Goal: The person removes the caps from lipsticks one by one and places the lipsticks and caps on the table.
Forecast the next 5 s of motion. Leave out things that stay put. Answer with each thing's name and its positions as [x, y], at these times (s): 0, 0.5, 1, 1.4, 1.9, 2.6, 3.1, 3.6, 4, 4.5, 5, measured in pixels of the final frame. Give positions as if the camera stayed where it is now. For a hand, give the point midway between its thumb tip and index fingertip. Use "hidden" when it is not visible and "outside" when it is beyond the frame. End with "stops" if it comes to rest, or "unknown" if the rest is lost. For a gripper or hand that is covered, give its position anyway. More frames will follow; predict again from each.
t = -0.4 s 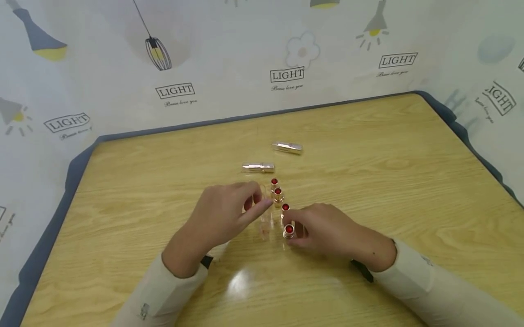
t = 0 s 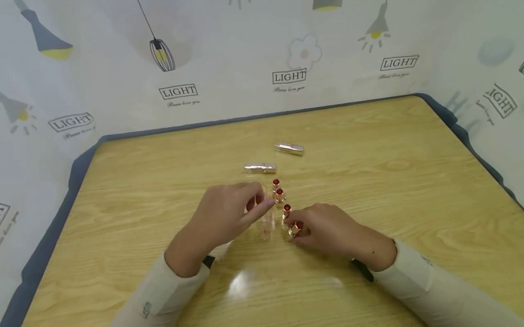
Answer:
red lipstick in gold tube: [292, 149] [292, 149] [292, 149] [292, 149] [292, 149] [289, 151] [292, 154] [294, 161] [293, 157] [283, 173] [275, 189]
clear lipstick cap: [282, 147] [282, 147] [282, 147] [282, 147] [282, 147] [280, 149] [284, 152] [284, 158] [284, 155] [273, 169] [265, 185]
left hand: [266, 205] [267, 205] [266, 205] [267, 206] [266, 206] [265, 206] [265, 206] [265, 206] [266, 205] [257, 190] [267, 180]
right hand: [290, 232] [294, 233] [298, 238] [299, 238] [305, 169] [295, 161] [298, 162] [297, 163] [297, 165] [289, 181] [285, 196]

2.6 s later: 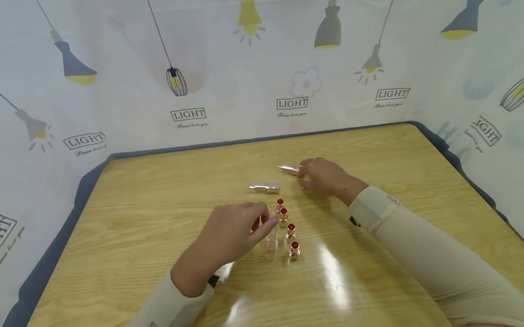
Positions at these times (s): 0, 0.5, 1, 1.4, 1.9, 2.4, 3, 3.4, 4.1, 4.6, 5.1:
red lipstick in gold tube: [292, 170] [295, 173] [297, 179] [297, 176] [289, 190] [284, 205] [287, 204] [291, 203] [288, 207] [289, 205] [299, 196]
clear lipstick cap: [284, 168] [287, 171] [288, 177] [288, 173] [279, 186] [273, 201] [273, 205] [275, 204] [273, 209] [273, 207] [265, 199]
left hand: [271, 222] [271, 222] [271, 222] [272, 221] [263, 207] [273, 197] [276, 205] [276, 202] [278, 207] [278, 207] [271, 200]
right hand: [298, 180] [300, 181] [300, 181] [300, 184] [294, 198] [291, 213] [289, 207] [291, 205] [287, 206] [288, 206] [297, 199]

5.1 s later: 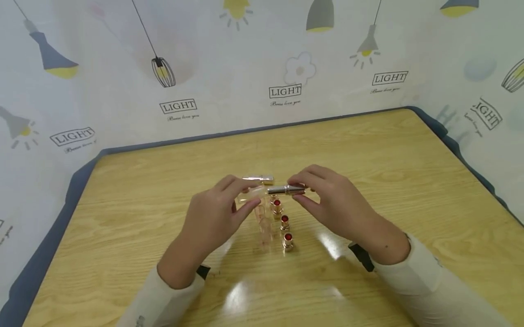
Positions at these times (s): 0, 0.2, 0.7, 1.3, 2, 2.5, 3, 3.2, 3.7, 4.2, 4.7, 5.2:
red lipstick in gold tube: [287, 190] [286, 190] [290, 187] [301, 183] [299, 186] [300, 186] [296, 181] [294, 179] [289, 181] [276, 184] [273, 186] [271, 187]
clear lipstick cap: [255, 193] [253, 192] [245, 186] [249, 191] [252, 192] [254, 193] hidden hidden hidden hidden hidden hidden
left hand: [262, 193] [258, 190] [247, 188] [251, 193] [255, 191] [249, 186] [262, 172] [263, 175] [256, 177] stops
right hand: [289, 192] [289, 190] [290, 188] [292, 186] [289, 188] [291, 190] [291, 187] [290, 184] [287, 188] [279, 189] [276, 192] [273, 192]

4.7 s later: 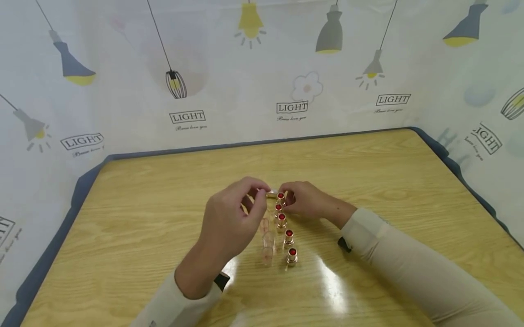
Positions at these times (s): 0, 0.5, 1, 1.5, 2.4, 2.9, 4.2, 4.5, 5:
red lipstick in gold tube: [271, 194] [271, 194] [271, 194] [272, 192] [275, 183] [283, 184] [287, 202] [291, 206] [291, 210]
clear lipstick cap: hidden hidden hidden hidden [265, 182] [272, 181] [274, 204] [279, 206] [277, 210]
left hand: [267, 191] [267, 192] [267, 192] [268, 193] [267, 192] [267, 192] [281, 201] [285, 205] [285, 207]
right hand: [280, 204] [277, 204] [283, 192] [276, 190] [281, 183] [290, 187] [290, 200] [285, 206] [290, 210]

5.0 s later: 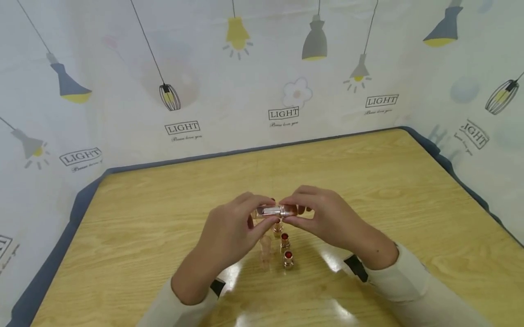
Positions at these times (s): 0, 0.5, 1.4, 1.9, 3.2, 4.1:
red lipstick in gold tube: [280, 211] [289, 205] [287, 203] [286, 201] [310, 193] [306, 193]
clear lipstick cap: [266, 212] [258, 205] [255, 196] [252, 189] stops
left hand: [276, 210] [268, 204] [260, 192] [254, 186] stops
right hand: [282, 212] [289, 209] [286, 206] [285, 205] [293, 198] [291, 201]

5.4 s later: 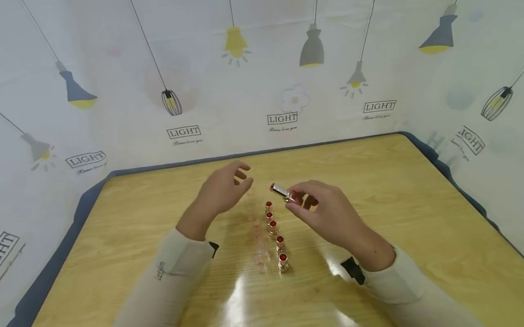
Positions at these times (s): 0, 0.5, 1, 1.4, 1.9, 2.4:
red lipstick in gold tube: [286, 193] [294, 186] [291, 185] [289, 187] [281, 194] [274, 196]
left hand: [254, 174] [268, 193] [249, 207] [252, 213] [244, 209] [246, 208]
right hand: [286, 201] [293, 193] [290, 191] [287, 192] [281, 199] [273, 200]

